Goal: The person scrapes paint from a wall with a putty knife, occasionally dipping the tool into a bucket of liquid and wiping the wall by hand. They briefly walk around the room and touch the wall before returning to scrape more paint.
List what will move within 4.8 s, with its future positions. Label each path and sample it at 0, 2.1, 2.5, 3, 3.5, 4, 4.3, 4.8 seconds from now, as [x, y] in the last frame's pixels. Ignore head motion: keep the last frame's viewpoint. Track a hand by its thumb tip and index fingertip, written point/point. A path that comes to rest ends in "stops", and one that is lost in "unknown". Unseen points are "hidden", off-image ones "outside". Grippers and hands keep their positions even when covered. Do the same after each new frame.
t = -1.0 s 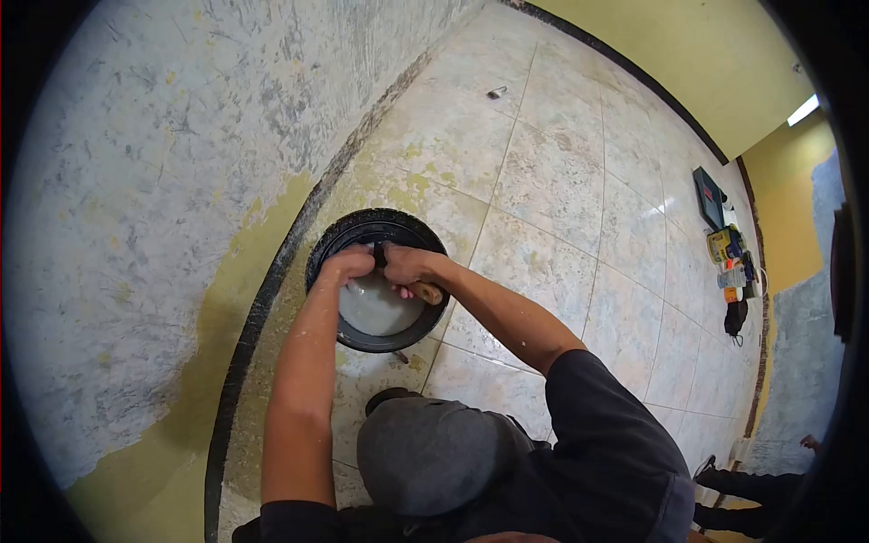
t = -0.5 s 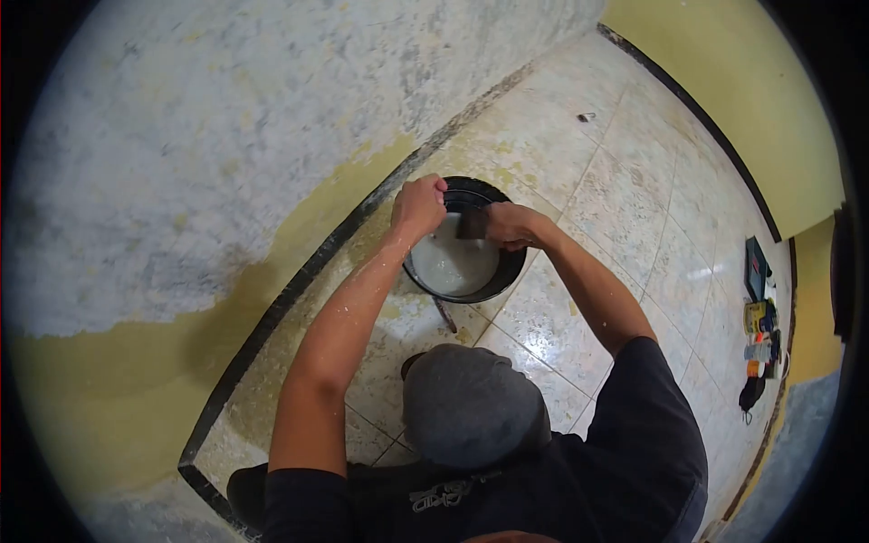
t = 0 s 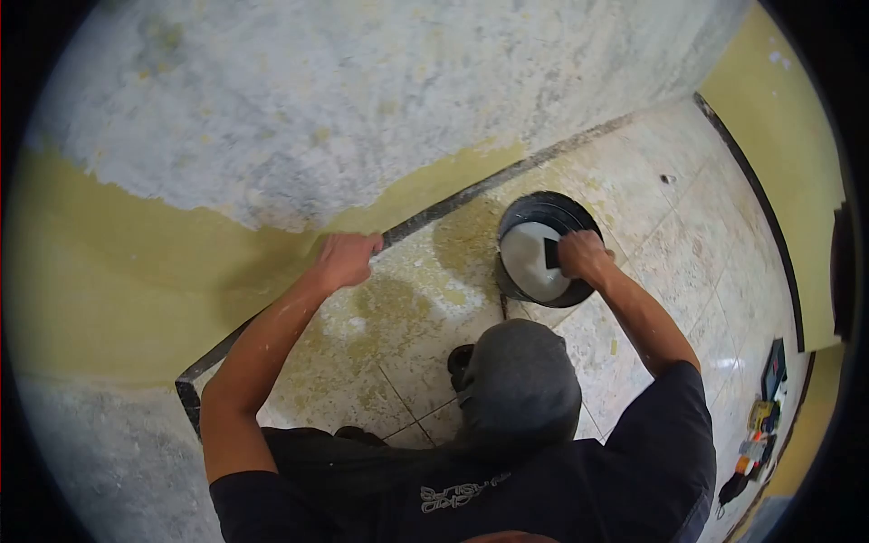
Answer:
putty knife with wooden handle: [570, 255] hidden hidden hidden [786, 470] [797, 415] hidden hidden
right hand: [572, 267]/[571, 262] [739, 282]/[732, 264] unknown

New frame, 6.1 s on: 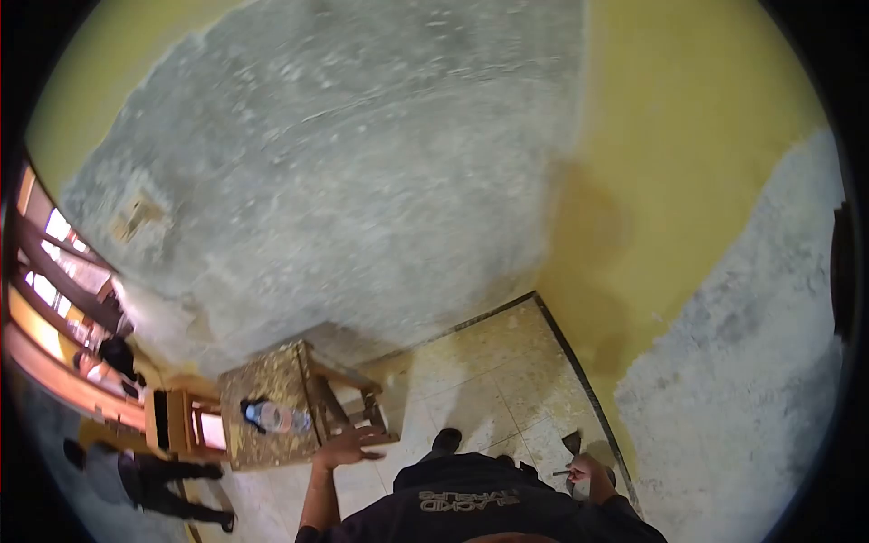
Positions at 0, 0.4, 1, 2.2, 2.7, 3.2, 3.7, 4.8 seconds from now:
putty knife with wooden handle: [576, 455] [596, 475] hidden hidden [571, 477] [573, 465] [574, 484] [567, 493]
left hand: [379, 449]/[379, 431] [388, 387]/[383, 363] [393, 258]/[394, 213] [396, 325]/[396, 284] [396, 412]/[386, 390] [375, 478]/[364, 470] [386, 467]/[378, 453] [386, 456]/[382, 462]
right hand: [567, 466]/[570, 472] [582, 485]/[584, 490] [568, 508]/[572, 506] [560, 497]/[568, 497] [558, 476]/[564, 476] [562, 481]/[570, 480] [560, 492]/[568, 491] [554, 505]/[559, 503]

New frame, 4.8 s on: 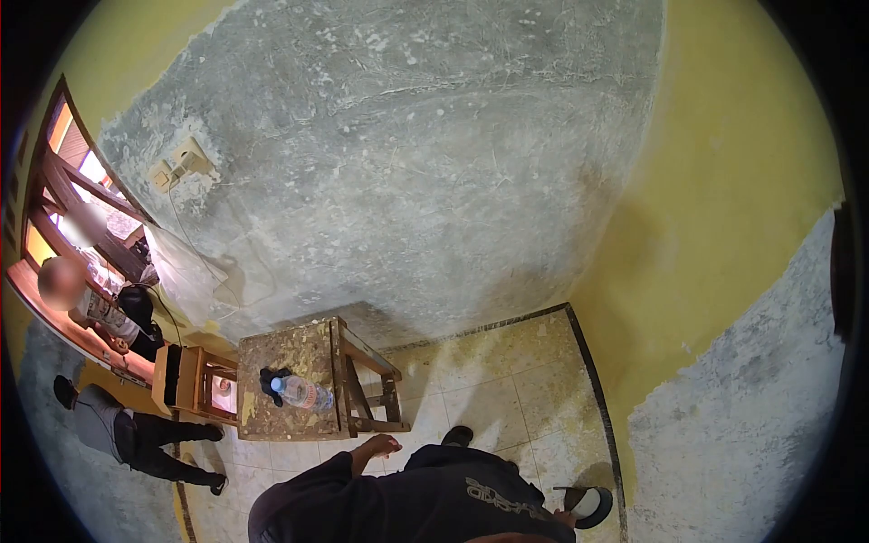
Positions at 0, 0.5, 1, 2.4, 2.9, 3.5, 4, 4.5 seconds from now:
putty knife with wooden handle: [569, 508] [569, 508] outside outside [597, 531] outside outside [590, 515]
left hand: [403, 446]/[397, 451] [402, 448]/[397, 448] [431, 423]/[430, 412] outside [641, 486]/[635, 497] [697, 356]/[723, 346] [656, 384]/[673, 385] [668, 384]/[679, 383]
right hand: [554, 518]/[559, 517] [556, 517]/[560, 517] [591, 537]/[585, 532] outside/[623, 541] [600, 529]/[602, 526] outside [567, 539]/[562, 540] [592, 513]/[589, 517]

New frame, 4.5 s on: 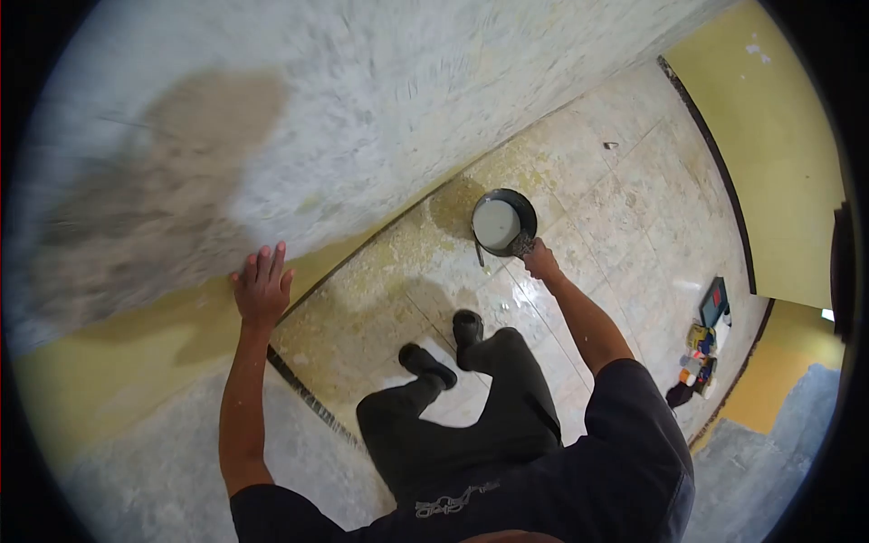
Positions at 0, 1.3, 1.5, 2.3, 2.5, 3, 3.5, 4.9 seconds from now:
putty knife with wooden handle: [528, 252] [408, 234] [347, 253] [326, 265] [317, 265] [321, 268] [327, 266] [313, 268]
left hand: [284, 269]/[274, 244] [214, 293]/[191, 301] [215, 299]/[201, 300] [258, 311]/[250, 310] [299, 288]/[303, 281] [299, 267]/[316, 272] [312, 265]/[326, 264] [299, 268]/[312, 272]
right hand: [526, 254]/[531, 251] [396, 232]/[397, 226] [333, 255]/[338, 246] [305, 258]/[312, 256] [299, 263]/[304, 256] [313, 263]/[314, 264] [323, 265]/[323, 259] [310, 271]/[306, 262]

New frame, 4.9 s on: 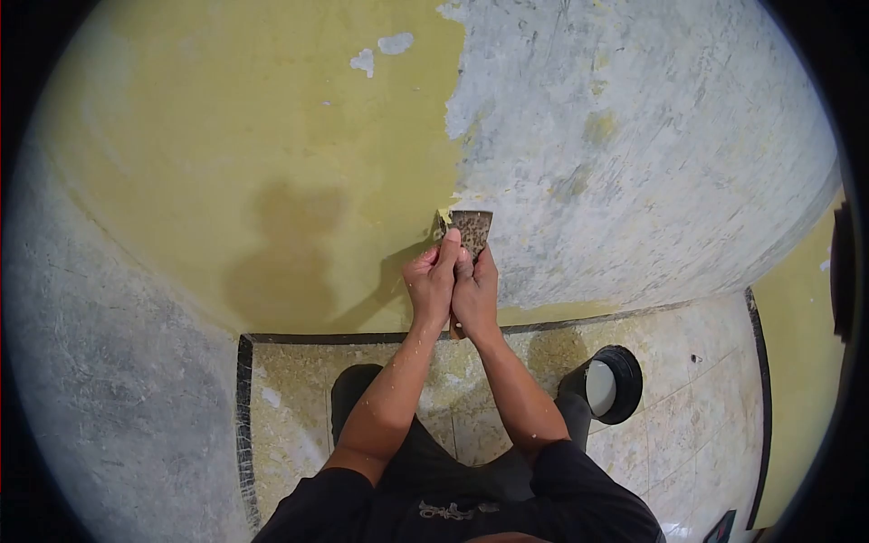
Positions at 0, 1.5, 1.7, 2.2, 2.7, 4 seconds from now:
putty knife with wooden handle: [467, 258] [475, 257] [472, 252] [474, 238] [476, 228] [479, 176]
left hand: [454, 242]/[460, 264] [460, 220]/[466, 242] [462, 221]/[464, 242] [463, 211]/[463, 232] [461, 192]/[466, 219] [468, 129]/[466, 169]
right hand: [463, 257]/[460, 248] [470, 243]/[465, 237] [469, 241]/[463, 234] [469, 231]/[465, 223] [472, 217]/[468, 211] [475, 163]/[469, 163]

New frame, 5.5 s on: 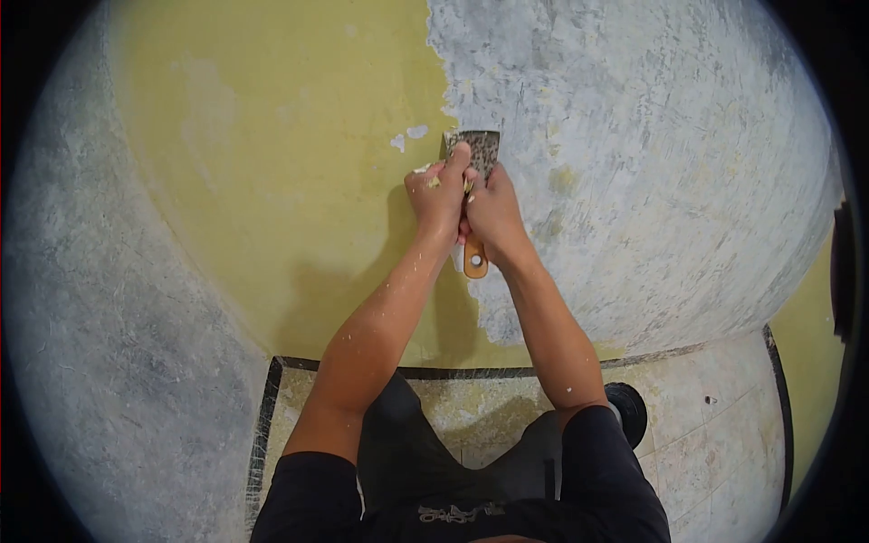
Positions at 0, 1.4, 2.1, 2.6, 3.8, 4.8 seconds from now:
putty knife with wooden handle: [472, 190] [467, 174] [469, 185] [464, 134] [532, 360] [486, 348]
left hand: [462, 149]/[462, 182] [455, 133]/[455, 165] [461, 135]/[456, 169] [459, 95]/[458, 126] [473, 333]/[472, 325] [479, 338]/[483, 339]
right hand: [471, 177]/[471, 183] [462, 164]/[464, 166] [460, 166]/[464, 169] [450, 122]/[459, 129] [525, 357]/[532, 352] [485, 344]/[485, 345]

